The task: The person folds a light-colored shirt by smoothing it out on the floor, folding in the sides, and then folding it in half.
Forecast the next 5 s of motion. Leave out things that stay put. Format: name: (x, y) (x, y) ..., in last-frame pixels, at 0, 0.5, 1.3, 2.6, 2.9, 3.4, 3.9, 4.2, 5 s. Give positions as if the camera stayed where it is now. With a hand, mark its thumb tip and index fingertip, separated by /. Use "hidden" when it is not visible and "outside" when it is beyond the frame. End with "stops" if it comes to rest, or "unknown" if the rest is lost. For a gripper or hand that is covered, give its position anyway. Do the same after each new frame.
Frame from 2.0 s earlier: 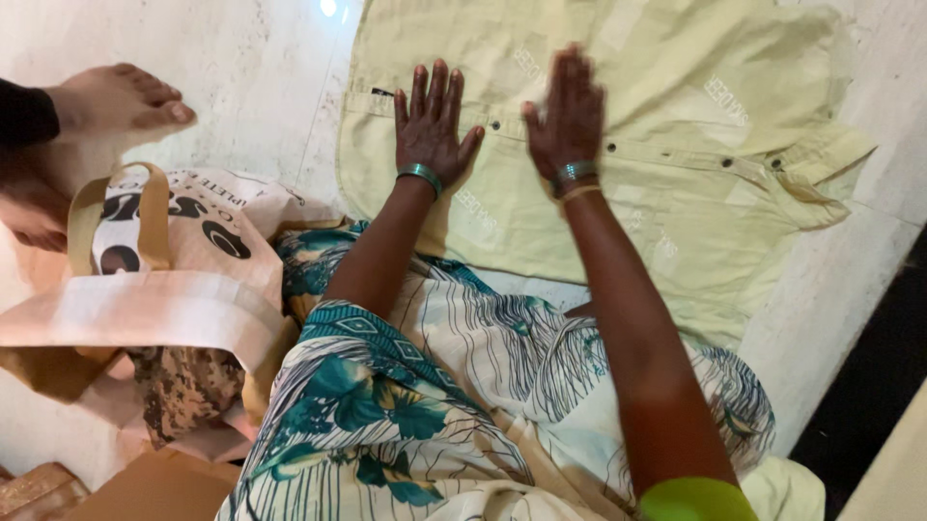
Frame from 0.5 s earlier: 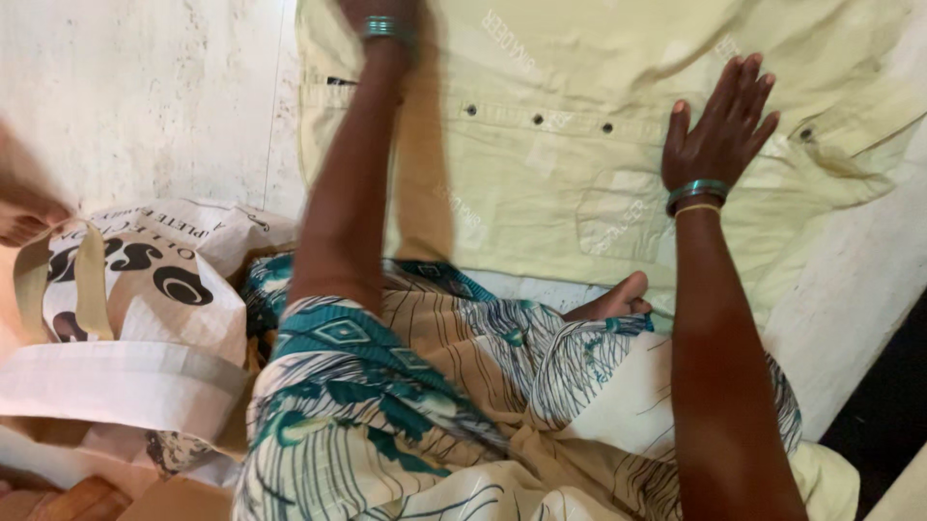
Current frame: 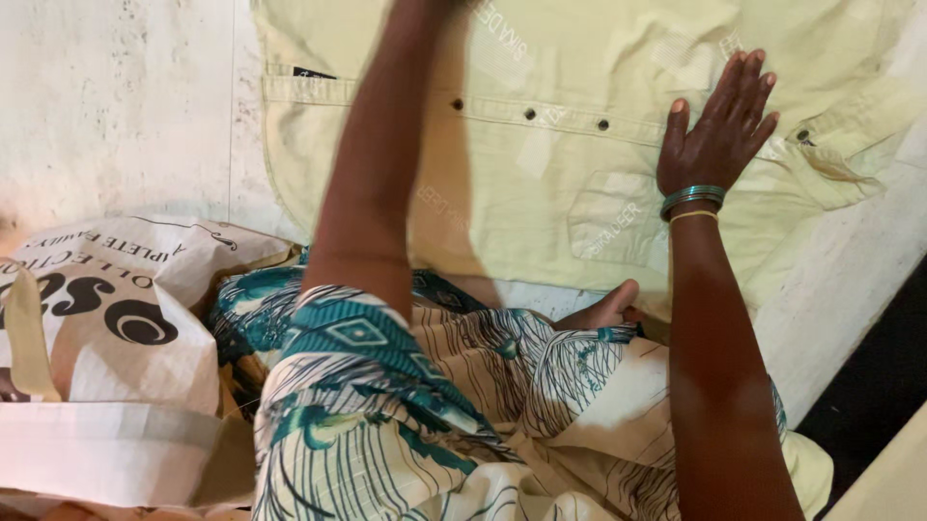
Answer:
pale yellow-green button-up shirt: (572, 116) (573, 124) (568, 150) (545, 197) (545, 211) (542, 215) (557, 212) (534, 219) (528, 193)
right hand: (678, 97)/(744, 53) (673, 107)/(736, 62) (679, 124)/(760, 89) (633, 241)/(705, 207) (635, 245)/(707, 212) (634, 246)/(707, 213) (641, 241)/(713, 207) (702, 232)/(771, 214) (672, 189)/(704, 179)

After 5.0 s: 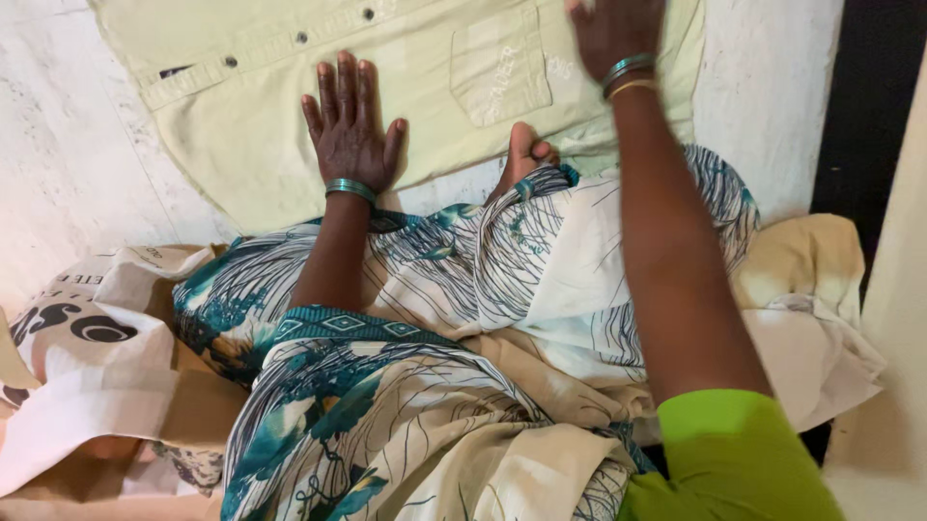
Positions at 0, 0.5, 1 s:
left hand: (403, 120)/(362, 60) (399, 124)/(359, 59) (369, 171)/(339, 108)
right hand: (552, 14)/outside (611, 22)/outside (588, 141)/(602, 72)

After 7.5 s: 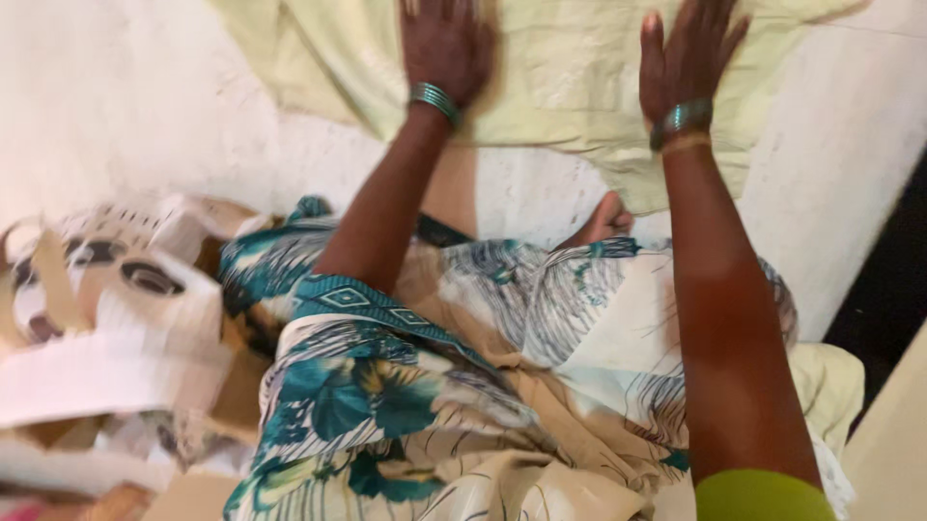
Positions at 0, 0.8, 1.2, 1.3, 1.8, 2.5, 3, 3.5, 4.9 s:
pale yellow-green button-up shirt: (550, 61) (524, 64) (526, 65) (526, 65) (526, 62) (483, 70) (449, 54) outside outside
left hand: (486, 24)/outside (274, 96)/(253, 103) (264, 62)/(261, 77) (247, 66)/(240, 79) (445, 87)/(424, 40) (291, 91)/(223, 63) (386, 119)/(345, 56) (375, 146)/(335, 96) (373, 169)/(337, 120)
right hand: (653, 24)/outside (638, 104)/(696, 64) (639, 104)/(694, 67) (640, 104)/(694, 66) (635, 104)/(690, 66) (675, 103)/(738, 79) (587, 46)/outside (677, 104)/(749, 75) (582, 116)/(645, 85)

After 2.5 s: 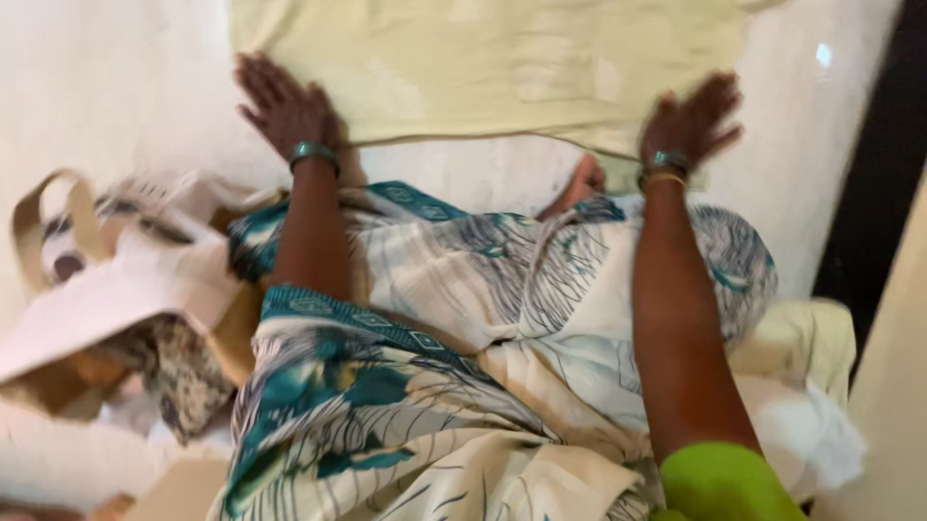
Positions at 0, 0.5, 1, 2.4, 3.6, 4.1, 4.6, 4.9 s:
pale yellow-green button-up shirt: (492, 61) (462, 45) outside outside (445, 13) outside outside (454, 4)
left hand: (314, 78)/(252, 50) (402, 104)/(366, 45) (389, 133)/(353, 85) (387, 153)/(355, 107) (382, 144)/(352, 98) (388, 145)/(358, 97) (388, 140)/(357, 91) (380, 140)/(349, 93)
right hand: (668, 95)/(725, 73) (587, 40)/outside (671, 92)/(735, 65) (584, 103)/(642, 75) unknown

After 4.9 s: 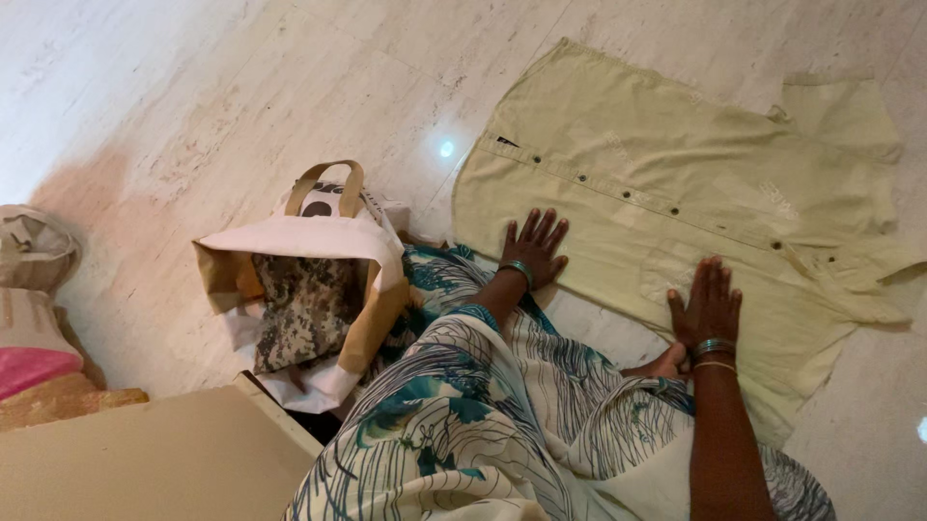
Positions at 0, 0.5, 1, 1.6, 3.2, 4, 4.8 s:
pale yellow-green button-up shirt: (674, 210) (673, 201) (666, 208) (681, 214) (663, 200) (619, 245) (633, 245)
right hand: (670, 290)/(708, 258) (855, 343)/(924, 357) (779, 397)/(791, 433) (752, 396)/(782, 403) (791, 381)/(793, 374) unknown

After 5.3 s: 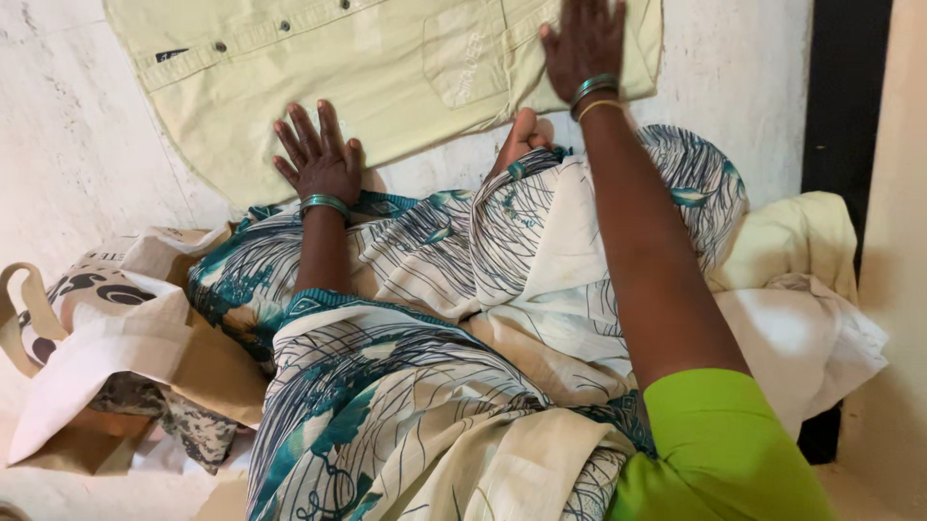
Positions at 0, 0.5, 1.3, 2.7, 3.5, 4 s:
pale yellow-green button-up shirt: (384, 65) (388, 67) outside (378, 18) (382, 14) (383, 11)
left hand: (359, 141)/(322, 103) (361, 146)/(326, 107) (361, 146)/(326, 107) (370, 158)/(330, 117) stops
right hand: (543, 26)/outside (535, 50)/outside (583, 19)/outside (521, 78)/(543, 23) (516, 71)/(538, 18) (552, 36)/outside

